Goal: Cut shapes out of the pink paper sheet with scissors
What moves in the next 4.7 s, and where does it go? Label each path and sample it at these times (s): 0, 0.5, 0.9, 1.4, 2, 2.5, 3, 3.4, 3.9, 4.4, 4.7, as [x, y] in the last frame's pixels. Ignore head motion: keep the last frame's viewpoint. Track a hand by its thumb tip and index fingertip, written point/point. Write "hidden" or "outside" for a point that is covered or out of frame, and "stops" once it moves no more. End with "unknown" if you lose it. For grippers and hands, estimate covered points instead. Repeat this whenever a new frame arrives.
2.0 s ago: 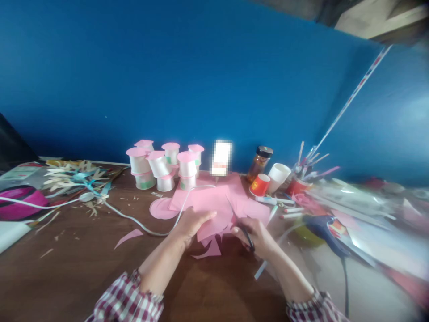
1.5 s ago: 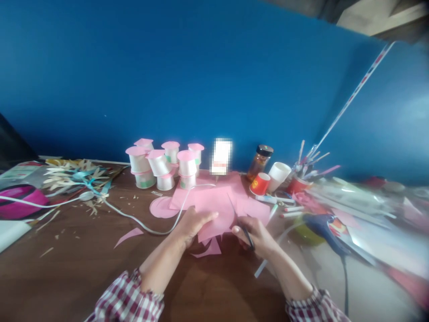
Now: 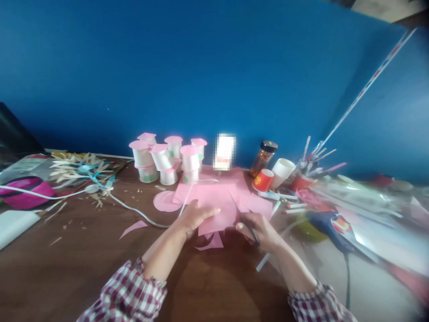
left hand: [221, 207]/[208, 202] [221, 208]/[213, 205] [223, 208]/[211, 204] [221, 209]/[210, 207] [221, 209]/[208, 205] [221, 210]/[210, 208] [221, 211]/[211, 212] [221, 212]/[215, 213] [221, 212]/[214, 211] stops

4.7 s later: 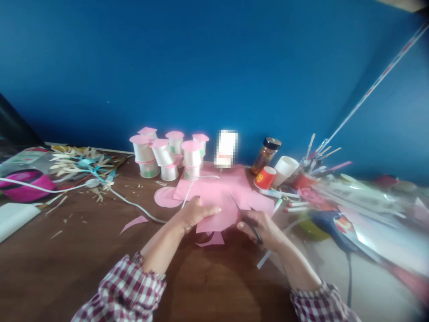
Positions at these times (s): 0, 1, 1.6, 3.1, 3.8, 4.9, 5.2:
pink paper sheet: [218, 205] [223, 192] [221, 190] stops
left hand: [222, 208]/[212, 208] [229, 200]/[228, 208] [228, 204]/[228, 206] [232, 206]/[230, 211] stops
right hand: [237, 223]/[243, 229] [227, 216]/[229, 223] [228, 217]/[228, 220] [230, 215]/[229, 217] [231, 216]/[231, 219] [230, 216]/[230, 220] [231, 216]/[237, 226]

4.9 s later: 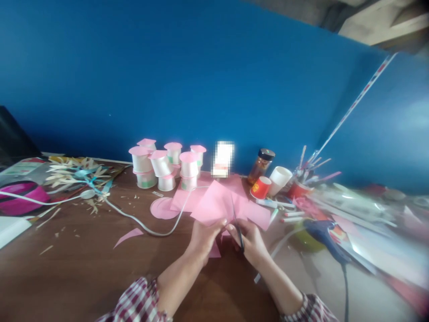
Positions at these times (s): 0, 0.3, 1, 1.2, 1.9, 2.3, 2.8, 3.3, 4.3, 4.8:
right hand: [227, 228]/[227, 232] [228, 228]/[234, 238] [227, 229]/[227, 232] [228, 229]/[228, 233] [228, 228]/[229, 234] [227, 228]/[231, 236] [226, 230]/[228, 235] [226, 229]/[228, 236] [226, 230]/[228, 237] [226, 229]/[232, 237]

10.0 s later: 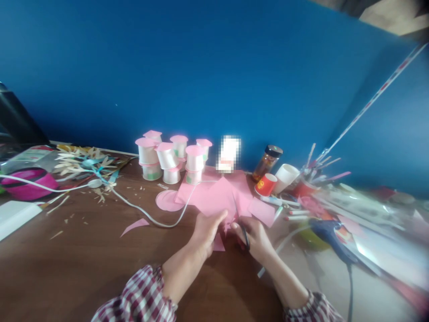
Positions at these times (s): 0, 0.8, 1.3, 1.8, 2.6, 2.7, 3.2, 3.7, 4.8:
black-handled scissors: [241, 223] [241, 222] [242, 222] [242, 221] [237, 224] [237, 225] [235, 227] [233, 229] [232, 226]
right hand: [230, 225]/[238, 236] [231, 224]/[236, 235] [231, 225]/[235, 232] [233, 223]/[237, 233] [228, 226]/[229, 233] [228, 226]/[230, 235] [224, 230]/[226, 235] [221, 231]/[223, 237] [222, 228]/[223, 235]

